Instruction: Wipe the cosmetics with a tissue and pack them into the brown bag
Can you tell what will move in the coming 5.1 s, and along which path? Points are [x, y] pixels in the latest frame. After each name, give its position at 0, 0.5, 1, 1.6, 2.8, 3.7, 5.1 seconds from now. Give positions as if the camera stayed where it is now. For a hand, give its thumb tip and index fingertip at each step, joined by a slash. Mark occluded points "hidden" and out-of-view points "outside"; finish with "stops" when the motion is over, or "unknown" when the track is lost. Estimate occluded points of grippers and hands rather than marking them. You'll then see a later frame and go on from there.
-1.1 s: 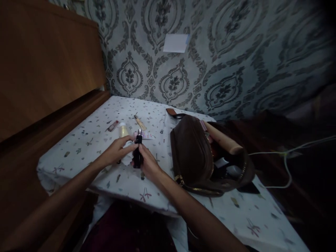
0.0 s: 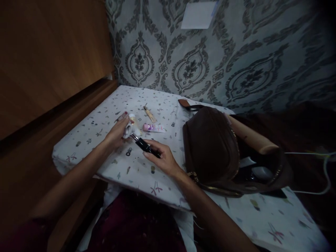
black cosmetic tube: [145, 146] [152, 140] [147, 140] [155, 141] [139, 146] [148, 150] [145, 154]
white tissue: [129, 131] [135, 140] [138, 136] [145, 133] [157, 160] [135, 143] [135, 144]
left hand: [131, 114]/[134, 123] [141, 129]/[144, 120] [143, 126]/[142, 131] [151, 135]/[154, 129] [151, 161]/[161, 157] [130, 146]/[138, 141] [129, 147]/[139, 141]
right hand: [143, 152]/[139, 141] [149, 142]/[146, 137] [146, 143]/[143, 140] [146, 143]/[148, 138] [160, 159]/[156, 156] [158, 159]/[156, 157] [155, 163]/[151, 165]

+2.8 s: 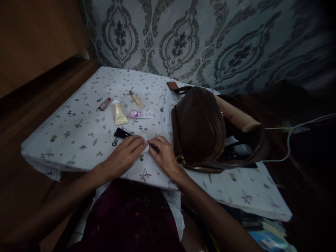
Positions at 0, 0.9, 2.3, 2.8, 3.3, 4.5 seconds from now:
black cosmetic tube: [125, 135] [135, 138] [132, 142] [133, 144] [123, 138] [136, 141]
white tissue: [145, 148] [121, 133] [120, 133] [122, 139] [140, 146] [127, 130]
left hand: [138, 149]/[148, 144] [115, 135]/[124, 130] [114, 137]/[125, 130] [112, 143]/[123, 135] [131, 158]/[143, 147] [122, 145]/[134, 135]
right hand: [148, 146]/[144, 144] [146, 147]/[144, 145] [143, 151]/[139, 153] [143, 151]/[141, 148] [144, 150]/[142, 148] [143, 148]/[142, 148]

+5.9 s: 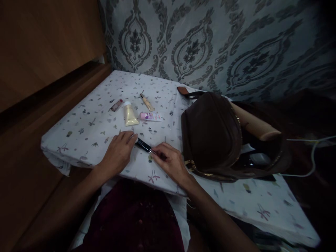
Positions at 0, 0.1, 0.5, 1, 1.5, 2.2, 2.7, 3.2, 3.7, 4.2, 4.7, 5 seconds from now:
black cosmetic tube: [143, 145] [145, 146] [143, 146] [142, 145] [142, 145] [141, 143] [133, 136] [142, 142] [132, 135] [144, 142] [145, 143] [143, 140]
white tissue: hidden hidden [134, 137] [131, 132] [129, 135] [129, 131] [151, 149] [130, 132] stops
left hand: [126, 146]/[138, 136] [132, 151]/[144, 141] [133, 139]/[136, 137] [129, 137]/[134, 129] [130, 137]/[134, 134] [125, 134]/[131, 132] [143, 150]/[150, 151] [127, 133]/[134, 131] [144, 145]/[152, 145] [132, 134]/[138, 132] [137, 139]/[143, 139] [130, 133]/[135, 132]

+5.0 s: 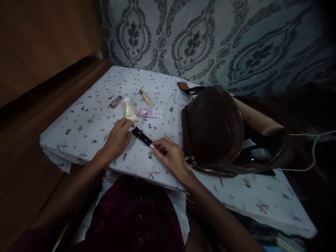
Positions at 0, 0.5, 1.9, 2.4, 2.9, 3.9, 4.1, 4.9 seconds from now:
black cosmetic tube: [143, 137] [139, 130] [154, 119] [211, 154] outside outside [317, 114] [322, 81]
white tissue: [131, 128] hidden [150, 135] [171, 152] [227, 155] [220, 149] hidden hidden
brown cosmetic bag: [230, 133] [230, 133] [230, 133] [230, 133] [230, 133] [237, 144] [239, 144] [243, 142]
left hand: [129, 130]/[135, 128] [146, 143]/[153, 144] [163, 137]/[158, 124] [180, 161]/[188, 147] [242, 152]/[232, 155] [227, 146]/[241, 138] [227, 146]/[243, 140] [220, 146]/[246, 139]
right hand: [153, 148]/[152, 146] [153, 148]/[153, 146] [159, 140]/[157, 142] [275, 156]/[248, 133] unknown

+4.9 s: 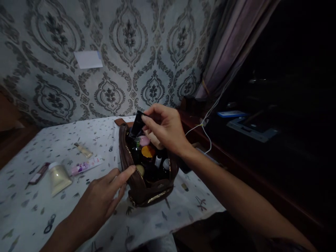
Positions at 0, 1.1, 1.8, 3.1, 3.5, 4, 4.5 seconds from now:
black cosmetic tube: [138, 125] [136, 140] [143, 142] hidden hidden hidden hidden
white tissue: hidden hidden hidden [102, 194] [32, 181] [46, 176] hidden
left hand: [123, 184]/[136, 168] [125, 183]/[137, 167] [127, 184]/[138, 166] [106, 189]/[113, 172] [44, 174]/[47, 174] [57, 170]/[51, 170] [71, 169]/[56, 171]
right hand: [141, 117]/[145, 121] [139, 138]/[139, 140] [146, 136]/[147, 139] [165, 142]/[159, 149] unknown

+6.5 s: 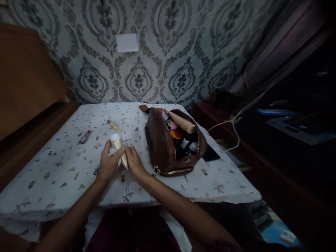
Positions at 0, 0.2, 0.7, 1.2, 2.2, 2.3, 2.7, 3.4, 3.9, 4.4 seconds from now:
white tissue: [113, 153] [117, 159] [142, 161] [149, 160] [162, 157] [161, 157] hidden hidden hidden hidden
cream tube with white cap: [121, 151] [120, 152] [161, 152] [227, 130] [188, 137] [189, 137] [196, 125] [165, 109] [166, 110] [160, 107]
brown cosmetic bag: [174, 143] [174, 143] [174, 143] [178, 144] [180, 145] [180, 145] [184, 144] [183, 143] [183, 142] [189, 148]
left hand: [124, 145]/[122, 142] [122, 142]/[120, 144] [146, 141]/[148, 147] [173, 152]/[175, 142] [171, 154]/[174, 145] stops
right hand: [124, 143]/[122, 151] [124, 145]/[118, 149] [165, 159]/[158, 149] [233, 137]/[230, 123] [198, 140]/[193, 137] [198, 140]/[194, 136] [205, 127]/[206, 119] [168, 107]/[164, 102] [170, 102]/[166, 103] [181, 98]/[179, 102]

